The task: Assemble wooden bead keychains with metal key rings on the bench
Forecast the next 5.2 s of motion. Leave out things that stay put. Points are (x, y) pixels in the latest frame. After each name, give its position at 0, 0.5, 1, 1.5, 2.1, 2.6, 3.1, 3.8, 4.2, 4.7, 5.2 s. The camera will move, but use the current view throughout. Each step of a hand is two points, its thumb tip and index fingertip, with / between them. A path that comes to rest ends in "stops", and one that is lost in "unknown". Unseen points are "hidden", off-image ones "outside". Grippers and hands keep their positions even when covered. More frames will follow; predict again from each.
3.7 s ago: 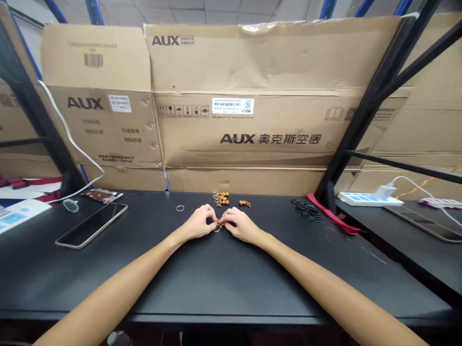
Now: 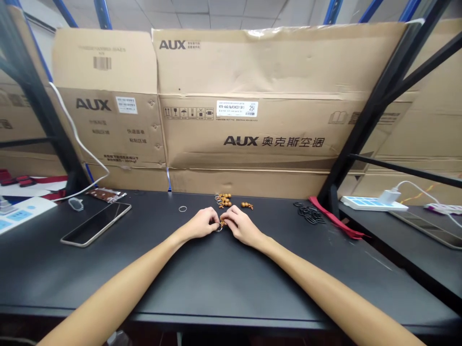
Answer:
wooden bead charm: (222, 222) (224, 218) (229, 219) (226, 218) (224, 217) (227, 204) stops
metal key ring: (219, 228) (221, 223) (225, 222) (224, 222) (221, 218) (227, 210) stops
wooden bead charm: (247, 205) (247, 205) (247, 205) (247, 205) (247, 205) (247, 205) (247, 205) (247, 205) (242, 210) (236, 216) (230, 222)
metal key ring: (183, 209) (183, 209) (183, 209) (183, 209) (183, 209) (183, 209) (183, 209) (183, 209) (186, 209) (200, 212) (215, 216)
left hand: (218, 224)/(219, 226) (224, 223)/(219, 226) (225, 225)/(223, 227) (221, 224)/(222, 227) (220, 221)/(219, 220) (221, 224)/(222, 213) (219, 222)/(219, 212) (219, 222)/(218, 212) (215, 217)/(206, 210) (219, 221)/(217, 213) (216, 220)/(218, 220)
right hand: (226, 219)/(220, 220) (227, 218)/(221, 216) (228, 219)/(226, 220) (229, 217)/(226, 218) (231, 214)/(229, 211) (224, 225)/(222, 212) (226, 223)/(227, 211) (229, 219)/(231, 212) (240, 211)/(242, 204) (231, 216)/(226, 213) (232, 211)/(227, 211)

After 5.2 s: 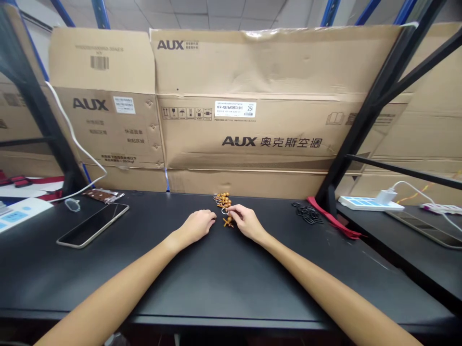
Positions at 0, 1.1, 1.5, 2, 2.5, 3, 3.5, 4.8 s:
metal key ring: (214, 216) (212, 219) (215, 216) (219, 218) stops
right hand: (231, 211)/(226, 211) (228, 222)/(226, 221) (230, 222)/(226, 220) (229, 222)/(225, 221) (227, 219)/(227, 221) (227, 218)/(225, 222) (228, 221)/(224, 224) (226, 224)/(226, 223)

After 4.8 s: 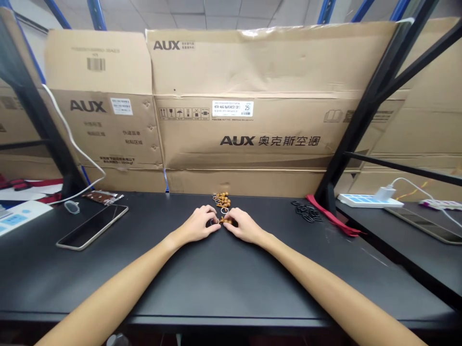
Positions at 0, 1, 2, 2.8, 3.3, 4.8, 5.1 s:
wooden bead charm: (223, 221) (224, 220) (227, 218) (207, 211) (209, 200) stops
metal key ring: (219, 221) (219, 222) (221, 222) (214, 214) (215, 205) stops
left hand: (219, 227)/(217, 226) (219, 224)/(217, 226) (219, 222)/(219, 226) (207, 210)/(209, 211) (213, 218)/(208, 209) stops
right hand: (225, 224)/(226, 223) (225, 222)/(225, 221) (228, 218)/(228, 218) (231, 212)/(233, 216) (226, 221)/(235, 207) (226, 221)/(233, 207) (224, 221)/(225, 208)

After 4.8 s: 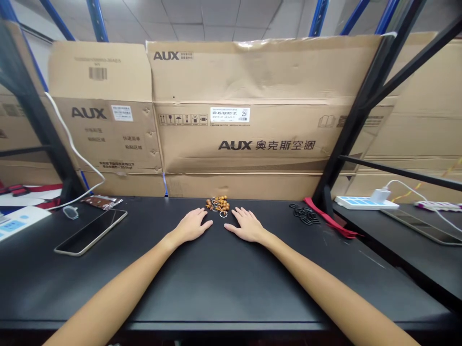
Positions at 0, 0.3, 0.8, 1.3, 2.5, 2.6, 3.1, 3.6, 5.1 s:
wooden bead charm: (224, 208) (224, 208) (220, 219) (223, 224) (223, 224) (223, 225) (224, 225) (224, 223) (227, 221)
metal key ring: (223, 214) (223, 214) (221, 224) stops
left hand: (212, 222)/(208, 213) (212, 222)/(208, 214) (222, 228)/(224, 223) (223, 231)/(223, 229) (221, 229)/(217, 228) (220, 228)/(216, 228) stops
right hand: (225, 225)/(232, 210) (224, 225)/(224, 212) (227, 222)/(219, 213) (225, 222)/(222, 223) (226, 220)/(222, 221) (224, 222)/(220, 223) (226, 222)/(222, 223) (228, 220)/(224, 221) (230, 218)/(227, 218)

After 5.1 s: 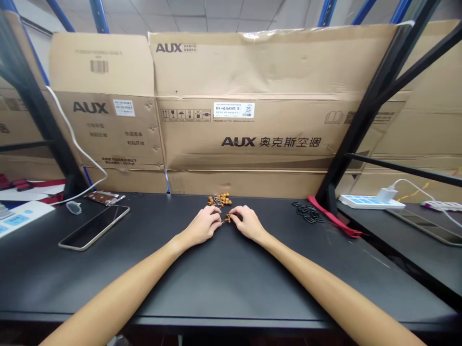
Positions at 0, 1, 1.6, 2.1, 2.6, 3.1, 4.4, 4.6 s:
metal key ring: (222, 222) (215, 215) (199, 212) stops
wooden bead charm: (211, 200) (211, 200) (222, 216) (223, 218) (222, 225) (223, 226) (226, 221) (228, 219)
metal key ring: (217, 205) (217, 205) (226, 220) (224, 223) (224, 221) stops
left hand: (221, 222)/(221, 226) (216, 219)/(220, 215) (217, 222)/(226, 218) (218, 223)/(222, 224) (223, 224)/(220, 230) (223, 223)/(223, 223) (222, 227)/(221, 226) (222, 226)/(221, 228)
right hand: (232, 215)/(228, 215) (237, 214)/(236, 213) (228, 222)/(227, 223) (226, 226)/(228, 226) (226, 225)/(228, 227) (226, 224)/(227, 225) (229, 223)/(223, 223) (226, 223)/(222, 220)

